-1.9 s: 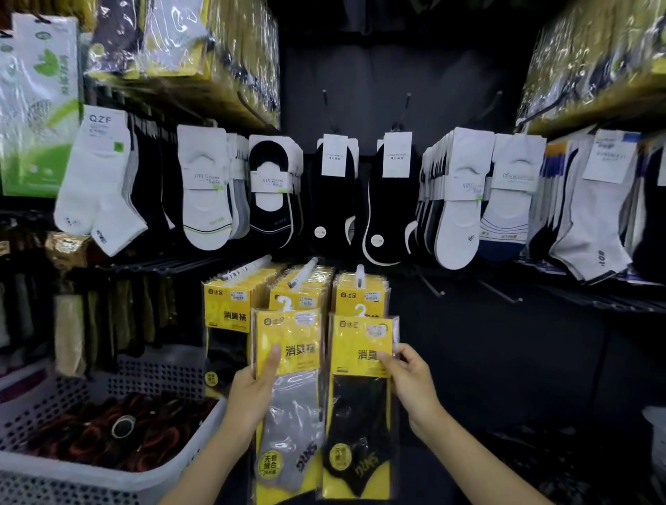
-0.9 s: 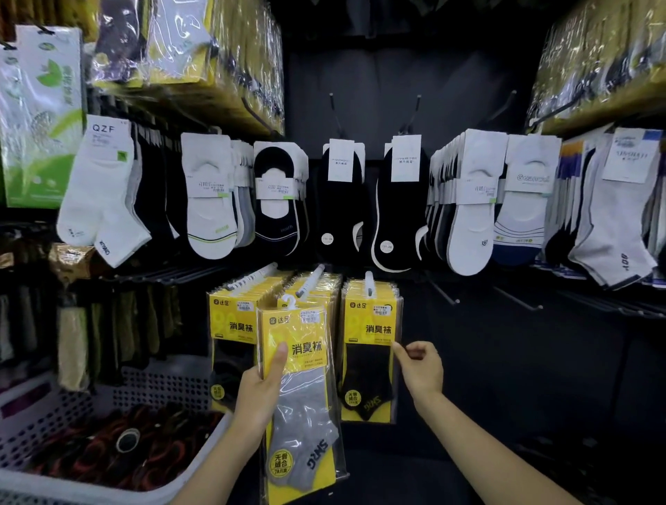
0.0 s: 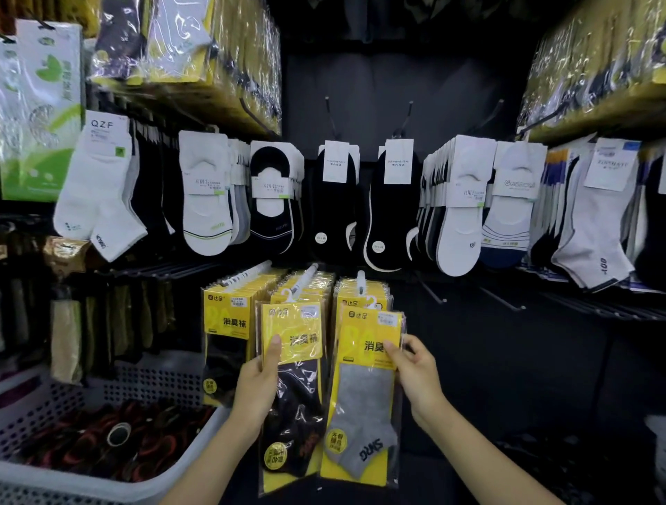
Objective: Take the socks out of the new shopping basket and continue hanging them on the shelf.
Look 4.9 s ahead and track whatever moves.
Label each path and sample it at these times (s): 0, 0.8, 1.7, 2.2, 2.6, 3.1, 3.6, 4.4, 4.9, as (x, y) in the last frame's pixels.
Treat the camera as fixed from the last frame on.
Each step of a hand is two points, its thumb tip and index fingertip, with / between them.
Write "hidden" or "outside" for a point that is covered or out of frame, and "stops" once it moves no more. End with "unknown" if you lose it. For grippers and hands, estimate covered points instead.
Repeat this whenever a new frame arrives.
gray SNRG sock pack: (363, 394) (356, 358) (361, 330) (361, 330) hidden hidden hidden hidden hidden
black sock pack with red logo: (291, 394) (300, 398) (318, 455) (343, 415) (367, 372) (363, 342) (362, 340) (360, 333) (360, 333)
left hand: (280, 335)/(263, 373) (295, 348)/(306, 352) (326, 387)/(338, 383) (338, 358)/(344, 348) (344, 336)/(340, 319) (351, 316)/(338, 302) (351, 325)/(339, 314) outside outside
right hand: (385, 341)/(382, 341) (382, 330)/(396, 332) (355, 345)/(353, 345) (366, 352)/(363, 343) (373, 313)/(373, 308) (369, 302)/(371, 307) (385, 326)/(388, 322) outside outside

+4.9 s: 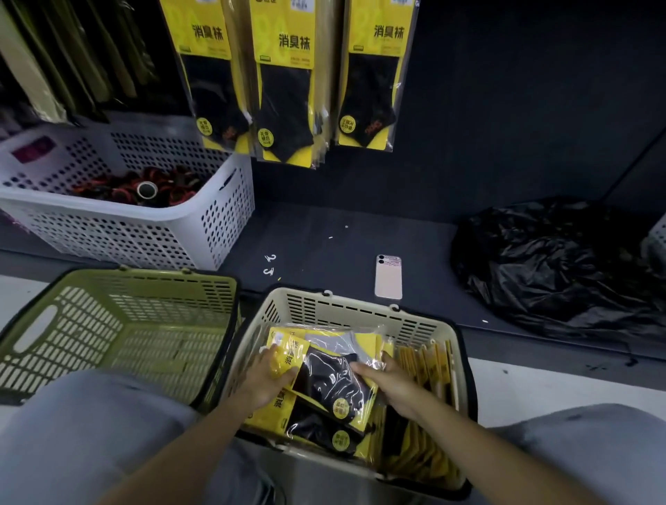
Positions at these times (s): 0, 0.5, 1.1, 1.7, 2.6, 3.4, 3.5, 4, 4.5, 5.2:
black sock pack with red logo: (323, 379) (324, 318) (346, 329) (336, 188) (370, 85) outside outside outside hidden hidden
plain gray sock pack: hidden hidden hidden hidden (258, 72) (322, 100) (329, 101) (382, 99) (370, 81) outside
plain gray sock pack: hidden hidden hidden hidden hidden hidden hidden (271, 83) (272, 88) (354, 103)
left hand: (297, 368)/(276, 342) (306, 297)/(309, 295) (347, 318)/(342, 294) (332, 154)/(322, 140) outside/(228, 44) (318, 1)/(322, 12) (324, 1)/(327, 12) outside/(226, 37) outside/(222, 41) (330, 9)/(347, 15)
right hand: (349, 361)/(378, 348) (365, 329)/(375, 315) (353, 310)/(360, 290) (371, 139)/(369, 138) (393, 22)/(390, 36) (350, 8)/(357, 23) (359, 18)/(367, 32) (413, 10)/(414, 15) (399, 23)/(413, 41) (382, 10)/(375, 6)

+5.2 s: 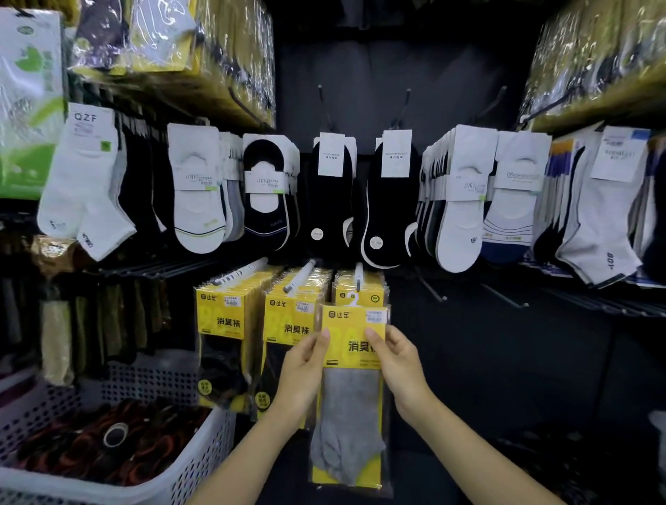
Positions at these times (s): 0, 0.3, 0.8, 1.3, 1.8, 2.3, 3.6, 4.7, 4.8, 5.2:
plain gray sock pack: (351, 396) (368, 380) (359, 355) (357, 341) (357, 341) (357, 341) (357, 341) hidden hidden hidden
white sock pack with green logo: hidden hidden hidden hidden outside outside outside (359, 355) (357, 354) (359, 313)
plain white sock pack: hidden hidden hidden hidden hidden hidden (318, 504) (290, 409) (294, 413) (326, 415)
left hand: (330, 331)/(341, 331) (338, 336)/(331, 316) (346, 327)/(332, 313) (335, 430)/(315, 402) outside outside (314, 423)/(329, 439) (267, 335)/(262, 372) (271, 339)/(255, 376) (314, 341)/(314, 340)
right hand: (367, 329)/(361, 323) (380, 315)/(374, 314) (374, 321)/(372, 331) (400, 440)/(397, 434) outside outside (380, 432)/(376, 423) (376, 327)/(384, 339) (382, 338)/(394, 346) (349, 342)/(350, 351)

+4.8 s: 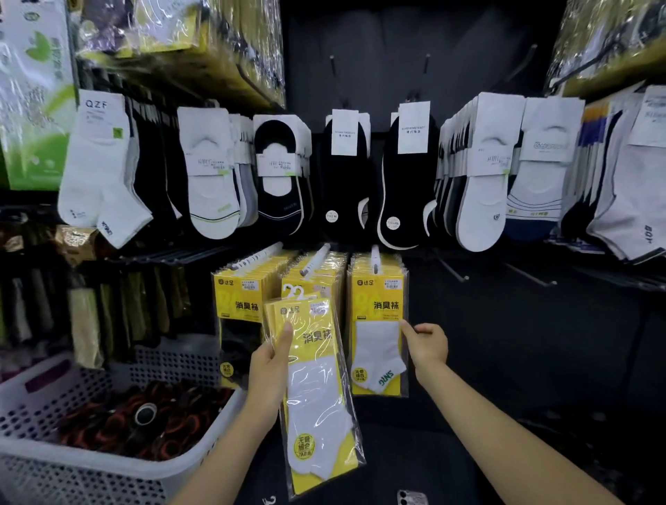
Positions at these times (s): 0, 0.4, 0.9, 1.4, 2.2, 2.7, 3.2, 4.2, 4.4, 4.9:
white sock pack with green logo: (378, 335) (382, 292) (382, 292) hidden hidden hidden hidden hidden hidden hidden
plain white sock pack: (315, 394) (347, 396) (394, 378) (376, 353) (382, 290) hidden hidden hidden hidden hidden
dark gray sock pack: hidden hidden (311, 374) (301, 369) (356, 389) (376, 351) (372, 335) (366, 294) stops
left hand: (290, 321)/(275, 358) (333, 323)/(333, 323) (290, 308)/(281, 343) (277, 305)/(279, 333) (351, 320)/(356, 320) (355, 308)/(346, 295) (347, 338)/(340, 328) outside outside outside
right hand: (401, 320)/(413, 328) (368, 324)/(369, 333) (414, 312)/(408, 317) (391, 294)/(391, 304) (371, 322)/(368, 313) (390, 292)/(386, 289) (392, 327)/(397, 333) outside outside outside

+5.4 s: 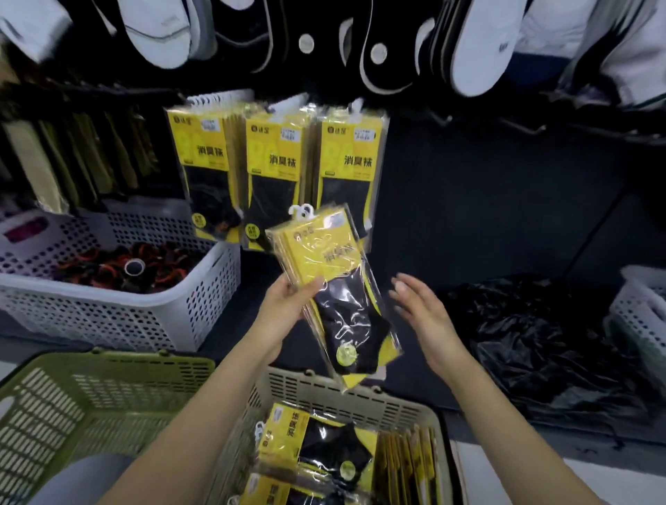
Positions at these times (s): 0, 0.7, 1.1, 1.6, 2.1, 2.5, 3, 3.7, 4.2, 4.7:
plain black sock pack: (335, 297) (421, 254) (449, 212) (423, 194) (442, 131) (442, 131) (442, 131) hidden hidden hidden
black sock pack with red logo: hidden (350, 254) (340, 223) (345, 219) (376, 223) (412, 241) (436, 208) (422, 178) (438, 146) (438, 146)
black sock pack with red logo: hidden hidden hidden hidden hidden (352, 225) (342, 220) (354, 224) (391, 243) (450, 213)
left hand: (321, 276)/(318, 266) (342, 196)/(348, 199) (321, 161)/(323, 184) (328, 157)/(330, 165) (371, 163)/(367, 165) (345, 163)/(342, 190) (325, 161)/(327, 185) (351, 167)/(351, 170) (356, 170)/(361, 178) (333, 153)/(336, 165)
right hand: (397, 286)/(393, 272) (452, 202)/(439, 196) (464, 156)/(452, 157) (450, 171)/(451, 176) (403, 165)/(403, 161) (443, 185)/(433, 182) (452, 146)/(448, 136) (433, 172)/(429, 177) (418, 190)/(415, 185) (471, 151)/(466, 142)

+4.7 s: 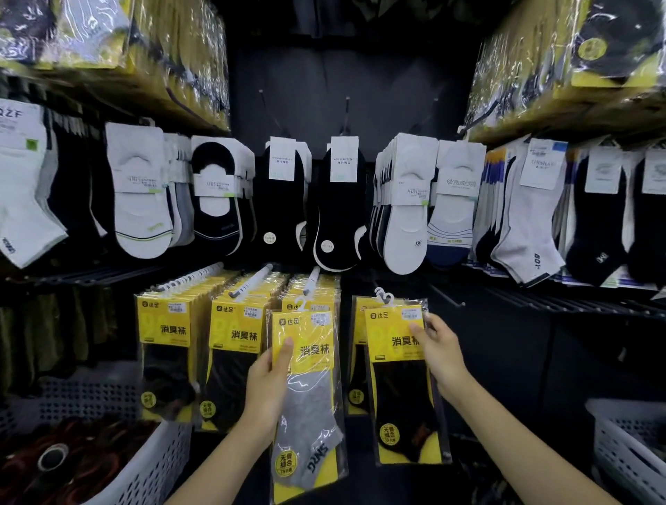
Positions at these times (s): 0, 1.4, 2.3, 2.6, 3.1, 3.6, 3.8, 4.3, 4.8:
black sock pack with red logo: (405, 383) (374, 310) hidden hidden hidden hidden hidden hidden hidden
gray SNRG sock pack: (306, 401) (391, 408) (379, 353) stops
left hand: (291, 336)/(293, 349) (372, 352)/(365, 338) (358, 350)/(348, 335) (322, 456)/(316, 436) outside outside outside outside (329, 479)/(322, 458)
right hand: (411, 324)/(406, 317) (418, 350)/(407, 347) (404, 349)/(411, 351) (380, 469)/(385, 456) outside outside outside outside (363, 451)/(367, 436)

